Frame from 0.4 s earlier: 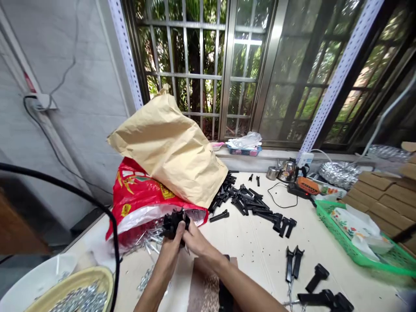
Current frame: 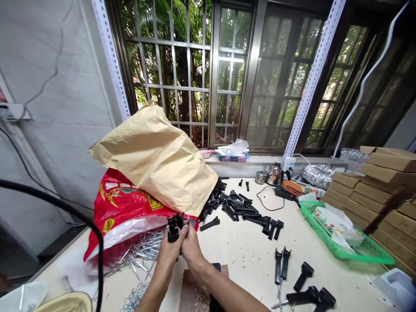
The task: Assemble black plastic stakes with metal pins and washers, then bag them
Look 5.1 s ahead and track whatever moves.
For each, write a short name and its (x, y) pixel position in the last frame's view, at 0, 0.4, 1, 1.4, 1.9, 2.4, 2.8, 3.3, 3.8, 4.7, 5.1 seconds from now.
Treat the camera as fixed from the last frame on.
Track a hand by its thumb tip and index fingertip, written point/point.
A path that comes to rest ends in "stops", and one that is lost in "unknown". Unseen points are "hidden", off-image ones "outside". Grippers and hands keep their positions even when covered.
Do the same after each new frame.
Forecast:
bunch of black plastic stakes with pins: (177, 226) (184, 221) (194, 219) (188, 223) (212, 245) stops
black plastic stake with metal pin: hidden hidden hidden hidden hidden hidden (233, 310) (226, 293) outside outside outside
left hand: (188, 228)/(181, 223) (193, 221)/(192, 218) (198, 223)/(199, 217) (199, 230)/(195, 223) (214, 260)/(213, 233) (236, 266)/(242, 245) outside/(231, 309) outside outside outside outside
right hand: (177, 228)/(176, 223) (188, 219)/(187, 213) (194, 222)/(193, 215) (188, 245)/(181, 222) (219, 231)/(219, 220) unknown

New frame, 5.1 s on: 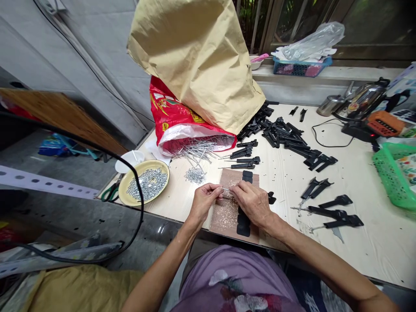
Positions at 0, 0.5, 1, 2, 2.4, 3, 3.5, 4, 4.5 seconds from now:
black plastic stake with metal pin: (255, 196) (254, 196) (257, 196) (265, 201) (276, 177) (272, 188) (271, 172) (311, 185) (311, 185)
left hand: (224, 189)/(222, 189) (225, 188)/(224, 188) (229, 188)/(228, 188) (231, 185)/(229, 175) (231, 184)/(229, 175) (231, 185)/(230, 176) (228, 184)/(228, 177) (204, 177)/(206, 176) (211, 169)/(212, 171)
right hand: (235, 192)/(233, 193) (233, 192)/(234, 192) (238, 192)/(236, 191) (256, 195)/(254, 198) (259, 183)/(257, 185) (256, 192)/(254, 194) (256, 171)/(258, 174) (231, 163)/(232, 165) (232, 169)/(226, 167)

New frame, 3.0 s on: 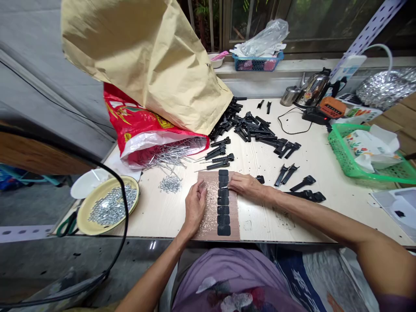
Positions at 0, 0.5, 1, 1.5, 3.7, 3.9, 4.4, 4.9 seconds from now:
black plastic stake with metal pin: (248, 184) (245, 168) (280, 175) stops
black plastic stake with metal pin: hidden (218, 166) (220, 163) (216, 174) (246, 178) (248, 189) (247, 189) (248, 182)
left hand: (206, 190)/(204, 180) (202, 190)/(202, 183) (178, 187)/(180, 184) (182, 177)/(184, 179) unknown
right hand: (231, 192)/(230, 194) (227, 172)/(231, 173) (205, 166)/(207, 168) (202, 175)/(197, 173) (231, 184)/(230, 185) (232, 192)/(229, 194) stops

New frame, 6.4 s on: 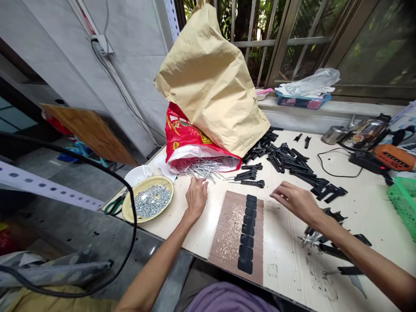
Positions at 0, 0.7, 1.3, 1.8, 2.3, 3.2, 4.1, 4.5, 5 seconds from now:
black plastic stake with metal pin: (299, 203) (314, 218) stops
black plastic stake with metal pin: (253, 183) (253, 182) (254, 203) (244, 205) (252, 209) (258, 209) (257, 214) (261, 211) (263, 214)
left hand: (208, 184)/(208, 181) (203, 202)/(205, 201) (205, 201)/(207, 203) (216, 194)/(216, 196) (222, 198)/(222, 196) (230, 200)/(228, 200) (233, 202)/(231, 202) (234, 205)/(232, 206) (236, 204)/(233, 207)
right hand: (274, 196)/(276, 197) (241, 181)/(240, 181) (239, 199)/(233, 195) (228, 203)/(221, 197) (232, 203)/(232, 203) (238, 205)/(237, 206) (239, 206)/(241, 212) (242, 209)/(241, 210) (243, 208)/(242, 210)

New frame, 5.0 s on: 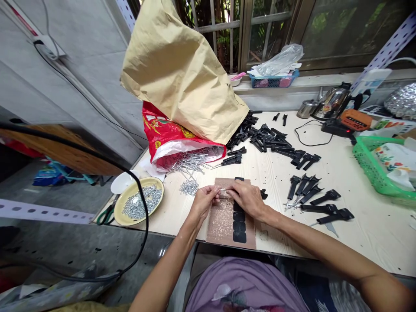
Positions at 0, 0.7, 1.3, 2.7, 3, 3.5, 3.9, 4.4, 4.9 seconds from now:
left hand: (221, 187)/(220, 191) (221, 184)/(221, 189) (224, 186)/(223, 190) (223, 189)/(222, 191) (224, 192)/(223, 195) (225, 189)/(224, 194) (227, 190)/(226, 194) stops

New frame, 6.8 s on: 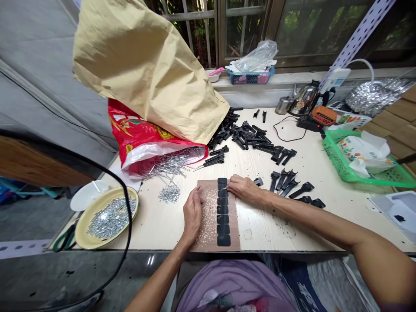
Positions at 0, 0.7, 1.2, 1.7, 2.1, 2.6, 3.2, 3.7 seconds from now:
black plastic stake with metal pin: (247, 185) (261, 185) stops
black plastic stake with metal pin: (214, 162) (214, 162) (214, 163) (215, 164) (219, 173) (214, 181) (218, 186) (220, 189)
left hand: (198, 193)/(200, 187) (197, 196)/(200, 190) (174, 203)/(178, 196) (178, 198)/(181, 197) (177, 192)/(179, 193) (185, 179)/(188, 180) (191, 185)/(194, 184) (194, 186)/(195, 188)
right hand: (229, 188)/(231, 190) (241, 187)/(244, 186) (201, 170)/(203, 170) (206, 167)/(204, 167) (211, 173)/(204, 171) (197, 183)/(189, 180) (203, 188)/(196, 185) (205, 191)/(196, 187)

